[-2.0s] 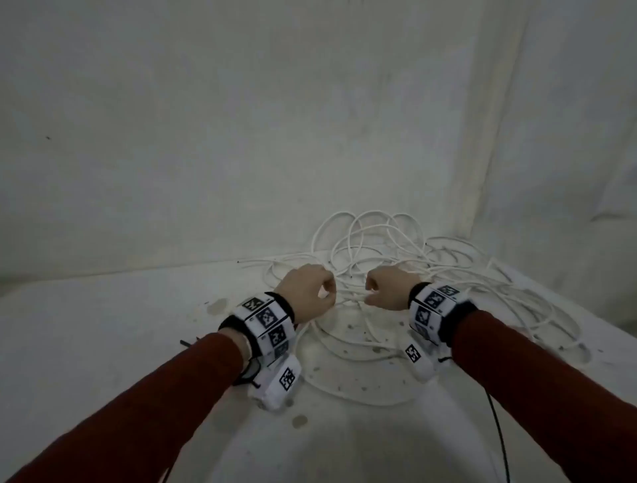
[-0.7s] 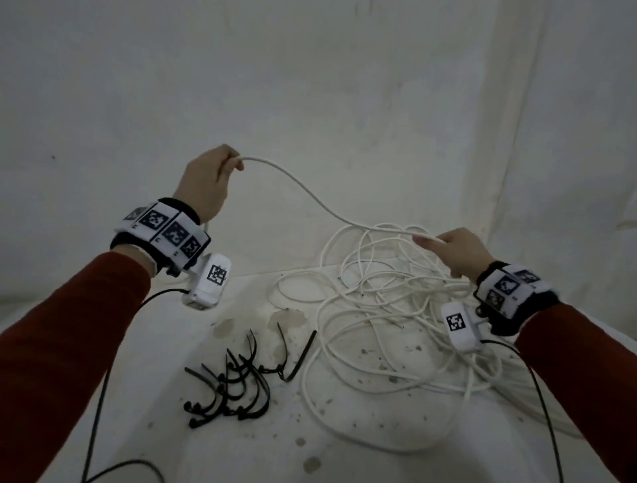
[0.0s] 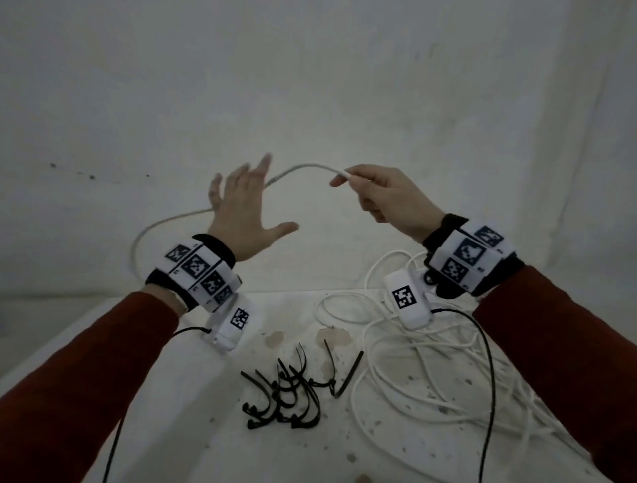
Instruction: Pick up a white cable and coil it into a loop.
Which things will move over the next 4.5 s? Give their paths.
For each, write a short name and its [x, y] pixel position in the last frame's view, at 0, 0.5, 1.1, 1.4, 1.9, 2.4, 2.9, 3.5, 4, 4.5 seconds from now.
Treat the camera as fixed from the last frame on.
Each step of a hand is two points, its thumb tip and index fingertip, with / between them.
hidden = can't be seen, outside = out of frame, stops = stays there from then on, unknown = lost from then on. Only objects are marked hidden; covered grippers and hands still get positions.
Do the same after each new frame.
white cable: [289, 170] [278, 189] [319, 198] [325, 196] [318, 244] [296, 260] [307, 241] [355, 189] [405, 153] [407, 196]
left hand: [296, 220]/[266, 157] [254, 190]/[250, 192] [266, 221]/[272, 209] [271, 225]/[270, 224] [267, 247]/[260, 250] [254, 244]/[251, 248] [226, 217]/[267, 203] [232, 204]/[262, 180] [240, 230]/[264, 206] [260, 252]/[290, 248]
right hand: [352, 176]/[336, 185] [329, 201]/[338, 231] [407, 197]/[408, 226] [436, 184]/[427, 183] [398, 169]/[392, 168] [316, 250]/[316, 254] [324, 250]/[359, 267] [400, 188]/[402, 220] [477, 156]/[477, 162] [443, 146]/[435, 150]

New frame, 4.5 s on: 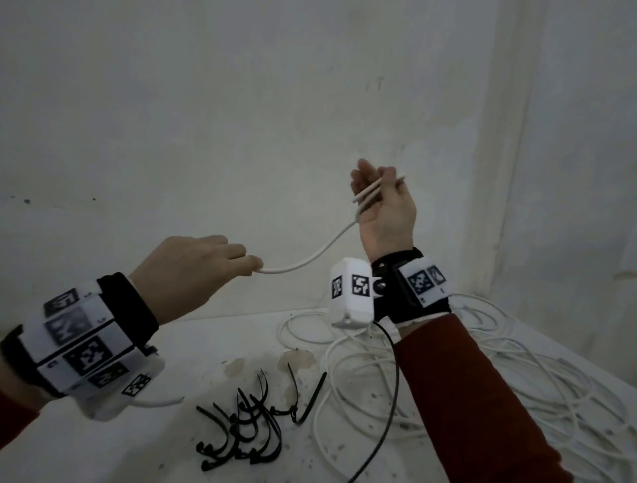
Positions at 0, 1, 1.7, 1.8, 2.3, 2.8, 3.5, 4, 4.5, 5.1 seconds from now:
white cable: [356, 217] [266, 245] [263, 253] [262, 252] [319, 218] [358, 213] [324, 229] [279, 272] [300, 275] [280, 312]
left hand: [211, 277]/[243, 272] [248, 240]/[262, 237] [255, 207]/[244, 242] [258, 202]/[245, 236] [242, 240]/[244, 263] [218, 275]/[220, 283] [230, 277]/[232, 279] [230, 256]/[232, 259] [273, 261]/[292, 265] [274, 265]/[272, 299]
right hand: [388, 171]/[380, 174] [295, 205]/[304, 255] [290, 216]/[284, 259] [294, 219]/[289, 253] [345, 192]/[346, 219] [403, 195]/[400, 193] [307, 233]/[308, 241] [289, 267]/[282, 291] [323, 235]/[326, 281] [293, 263]/[289, 308]

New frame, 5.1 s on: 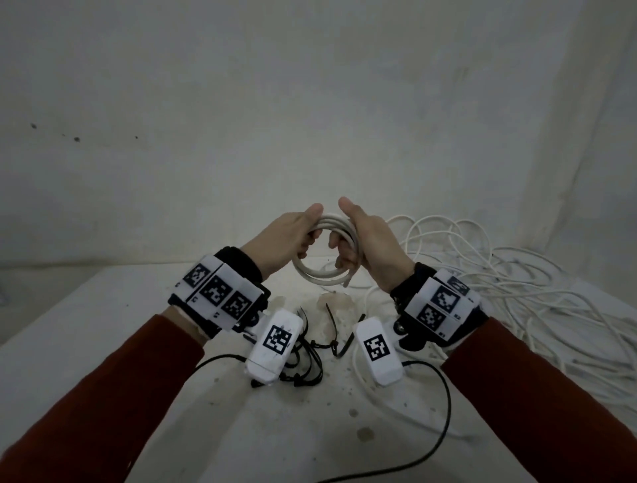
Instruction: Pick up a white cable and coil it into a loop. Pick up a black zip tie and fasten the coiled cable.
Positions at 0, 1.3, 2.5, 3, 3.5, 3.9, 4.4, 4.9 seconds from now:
white cable: [325, 249] [288, 277] [338, 287] [349, 297] [352, 300] [353, 299] [346, 300] [342, 300]
black zip tie: [349, 341] [329, 320] [336, 258] [343, 253] [341, 252] [338, 254] [337, 257] [332, 257]
left hand: [319, 200]/[317, 236] [270, 244]/[274, 267] [328, 245]/[337, 267] [340, 251]/[350, 276] [338, 245]/[350, 281] stops
right hand: [339, 199]/[335, 246] [328, 367]/[328, 358] [348, 257]/[350, 246] [353, 230]/[352, 235] [350, 252]/[350, 240] [350, 249]/[350, 243] stops

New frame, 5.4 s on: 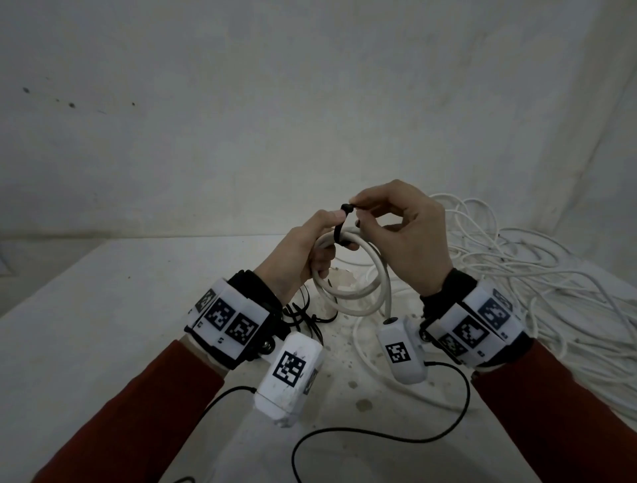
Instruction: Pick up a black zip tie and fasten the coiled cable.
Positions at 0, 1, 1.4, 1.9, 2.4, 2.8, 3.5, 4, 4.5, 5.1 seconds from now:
white cable: [350, 272] [352, 278] [354, 276] [324, 229] [304, 238] [300, 241] [304, 241] [307, 244] [315, 241] [318, 241]
black zip tie: [342, 221] [350, 231] [348, 230] [338, 201] [318, 222] [312, 217] [294, 189] [296, 191] [286, 186] [286, 185]
left hand: [346, 216]/[360, 252] [357, 223]/[361, 254] [352, 222]/[358, 252] [342, 212]/[334, 209] [311, 211]/[314, 221] [302, 203]/[310, 216] [294, 193]/[304, 213] [294, 201]/[302, 215] [293, 199]/[306, 215] [295, 198]/[311, 218]
right hand: [364, 208]/[357, 200] [361, 217]/[359, 191] [360, 220]/[384, 202] [356, 205]/[350, 234] [323, 239]/[328, 261] [323, 231]/[315, 254] [345, 249]/[338, 248] [352, 253]/[349, 250] [334, 267]/[331, 239] [337, 254]/[327, 242]

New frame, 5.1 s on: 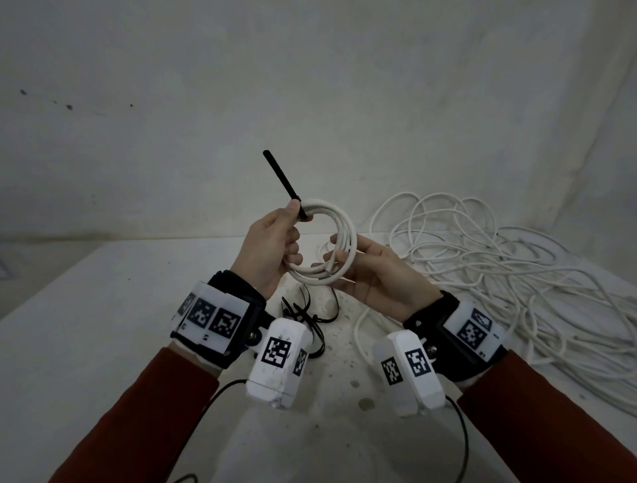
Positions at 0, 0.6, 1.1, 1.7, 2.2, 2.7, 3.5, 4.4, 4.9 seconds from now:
white cable: [320, 242] [324, 251] [329, 254] [326, 263] [329, 272] [332, 277] [195, 249] [149, 245] [158, 236]
black zip tie: [287, 186] [297, 192] [302, 193] [305, 206] [302, 218] [315, 221] [186, 218] [146, 225] [148, 220]
left hand: [296, 199]/[312, 219] [301, 206]/[318, 226] [306, 209]/[320, 227] [309, 219]/[323, 236] [304, 230]/[323, 255] [316, 230]/[325, 258] [178, 245]/[187, 248] [154, 263]/[127, 244] [169, 248]/[146, 235]
right hand: [338, 255]/[328, 243] [340, 260]/[329, 237] [333, 262]/[332, 242] [343, 226]/[325, 244] [343, 223]/[333, 243] [339, 228]/[339, 253] [214, 240]/[222, 243] unknown

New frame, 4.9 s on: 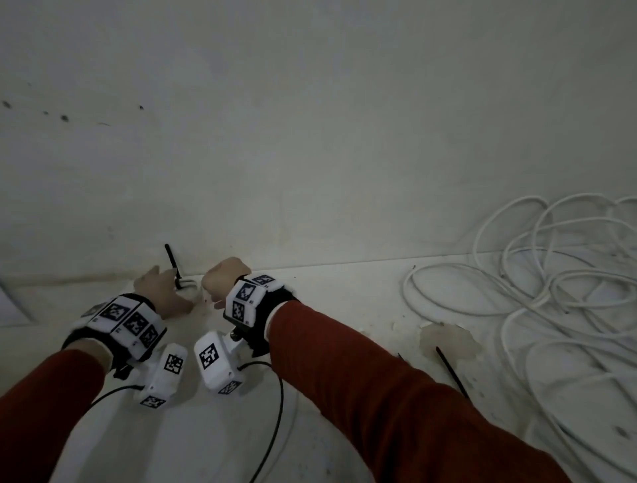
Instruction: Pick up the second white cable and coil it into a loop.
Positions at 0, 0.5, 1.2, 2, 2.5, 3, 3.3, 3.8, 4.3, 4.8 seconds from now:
white cable: [187, 288] [166, 336] stops
black zip tie: [173, 266] [168, 290] stops
left hand: [203, 296]/[174, 277] [360, 291]/[360, 271] outside/[612, 482] [593, 75]/[614, 109] [426, 123]/[476, 141] outside outside [239, 46]/[275, 87] [601, 305]/[536, 284] outside
right hand: [203, 283]/[209, 278] [373, 263]/[368, 268] outside outside outside outside outside outside unknown

